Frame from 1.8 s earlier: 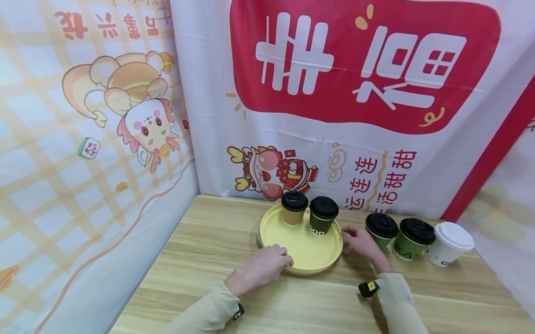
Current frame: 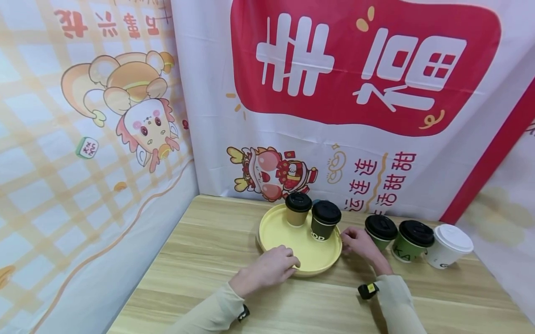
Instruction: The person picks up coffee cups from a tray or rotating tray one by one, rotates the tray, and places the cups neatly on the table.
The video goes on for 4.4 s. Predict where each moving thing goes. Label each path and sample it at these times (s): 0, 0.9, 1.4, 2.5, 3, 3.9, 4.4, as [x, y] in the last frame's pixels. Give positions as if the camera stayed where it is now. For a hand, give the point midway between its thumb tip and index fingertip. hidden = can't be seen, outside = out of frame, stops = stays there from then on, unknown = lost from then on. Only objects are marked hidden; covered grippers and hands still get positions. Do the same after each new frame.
black coffee cup with white lettering: [324, 220] [325, 222] [326, 224] [327, 227] [328, 228] [327, 233] [327, 234]
small brown coffee cup with black lid: [298, 210] [299, 210] [302, 210] [304, 210] [306, 211] [311, 211] [312, 212]

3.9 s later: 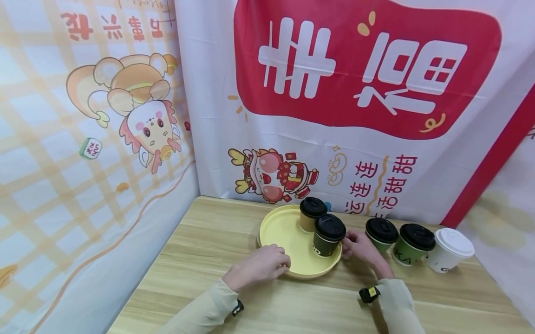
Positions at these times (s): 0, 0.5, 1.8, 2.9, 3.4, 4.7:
black coffee cup with white lettering: [328, 235] [327, 236] [325, 240] [326, 240] [322, 244] [317, 247]
small brown coffee cup with black lid: [312, 213] [312, 213] [317, 214] [317, 213] [322, 215] [325, 220]
left hand: [285, 270] [297, 272] [286, 269] [299, 274] [287, 271] [278, 238]

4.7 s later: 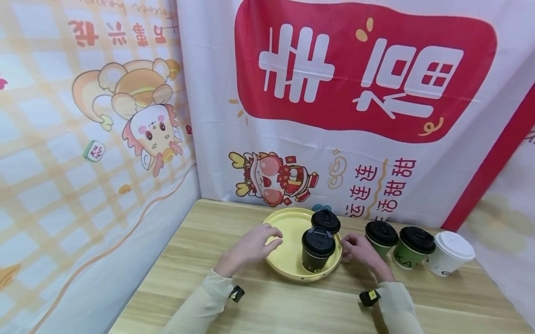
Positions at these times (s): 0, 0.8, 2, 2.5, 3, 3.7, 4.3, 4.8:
left hand: [278, 240] [259, 216] [258, 225] stops
right hand: [336, 243] [336, 243] [336, 243] [336, 243] [345, 235] [343, 217] [324, 221] [309, 233]

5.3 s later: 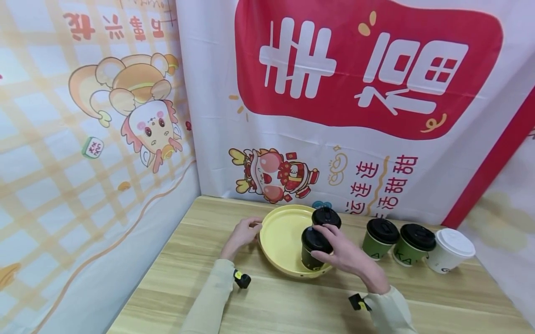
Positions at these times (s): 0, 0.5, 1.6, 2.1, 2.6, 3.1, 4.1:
black coffee cup with white lettering: [316, 249] [316, 248] [318, 245] [331, 237] [349, 242] [362, 250] [414, 269]
right hand: [307, 238] [309, 243] [312, 237] [326, 230] [345, 229] [358, 235] [415, 252]

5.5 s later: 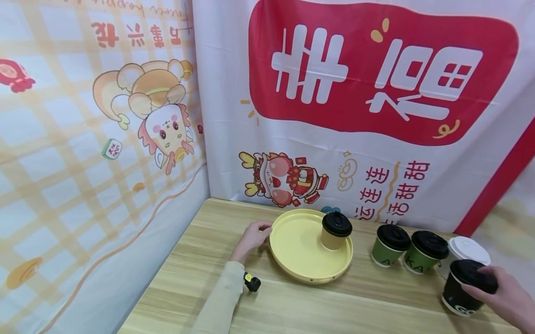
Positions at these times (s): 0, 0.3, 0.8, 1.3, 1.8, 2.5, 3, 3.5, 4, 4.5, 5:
right hand: [466, 276] [463, 279] [467, 275] [457, 246] [424, 228] [383, 224] [359, 228] [346, 231] stops

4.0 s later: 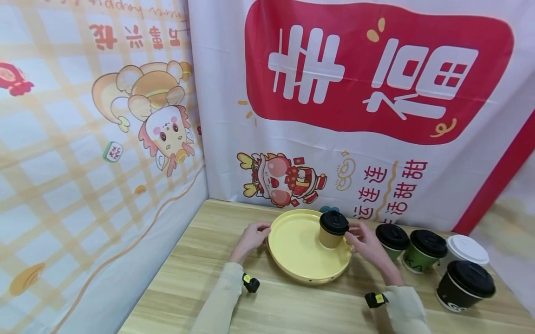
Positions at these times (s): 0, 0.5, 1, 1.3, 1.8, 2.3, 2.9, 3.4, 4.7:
left hand: [268, 227] [267, 227] [267, 227] [268, 227] [267, 220] [279, 218] [289, 254] [288, 267] [280, 264]
right hand: [341, 228] [342, 228] [345, 230] [345, 232] [344, 234] [346, 237] [347, 240] stops

